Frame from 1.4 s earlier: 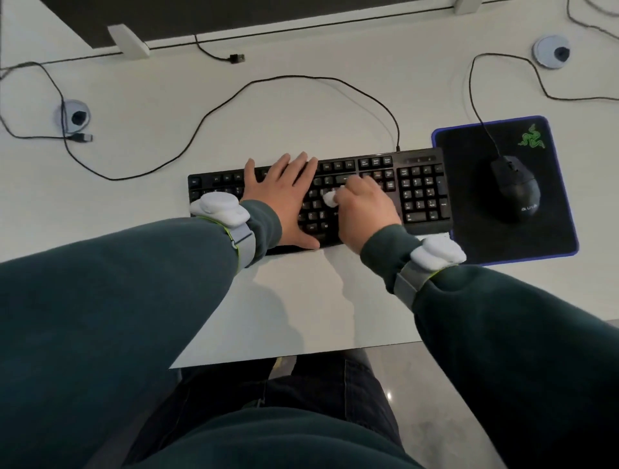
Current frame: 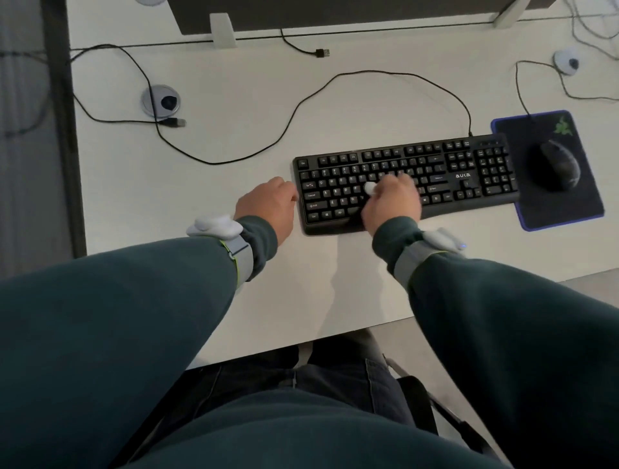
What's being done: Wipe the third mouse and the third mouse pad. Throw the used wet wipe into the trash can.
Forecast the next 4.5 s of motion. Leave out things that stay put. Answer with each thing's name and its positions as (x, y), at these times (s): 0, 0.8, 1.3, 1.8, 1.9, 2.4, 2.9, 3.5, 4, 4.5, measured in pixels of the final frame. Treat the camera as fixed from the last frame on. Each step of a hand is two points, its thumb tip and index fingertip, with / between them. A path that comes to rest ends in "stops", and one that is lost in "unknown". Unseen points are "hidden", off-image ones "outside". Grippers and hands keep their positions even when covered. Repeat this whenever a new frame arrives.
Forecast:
white wet wipe: (370, 188) (428, 197) (455, 199) (453, 190) (474, 173) (366, 216) (321, 177) (377, 206) (544, 273) outside
left hand: (288, 199)/(291, 201) (399, 207)/(398, 190) (418, 210)/(418, 189) (409, 215)/(410, 193) (405, 215)/(407, 193) (351, 224)/(353, 203) (290, 233)/(294, 207) (351, 212)/(356, 193) (499, 252)/(494, 243) outside
right hand: (381, 193)/(380, 189) (446, 200)/(439, 198) (471, 195)/(461, 195) (472, 186)/(457, 184) (489, 171)/(481, 167) (382, 214)/(370, 212) (335, 177)/(329, 173) (390, 209)/(381, 206) (550, 274)/(545, 276) outside

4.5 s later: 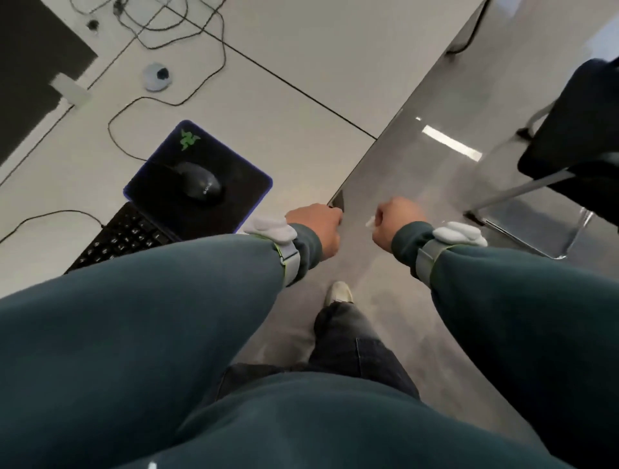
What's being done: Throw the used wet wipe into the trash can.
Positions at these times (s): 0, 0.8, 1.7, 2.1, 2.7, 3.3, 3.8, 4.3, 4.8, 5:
white wet wipe: (372, 220) (513, 132) outside outside outside outside outside outside outside outside
left hand: (331, 226)/(333, 218) (483, 137)/(489, 122) outside outside outside outside outside outside outside outside
right hand: (377, 220)/(379, 226) (523, 133)/(520, 135) outside outside outside outside outside outside outside outside

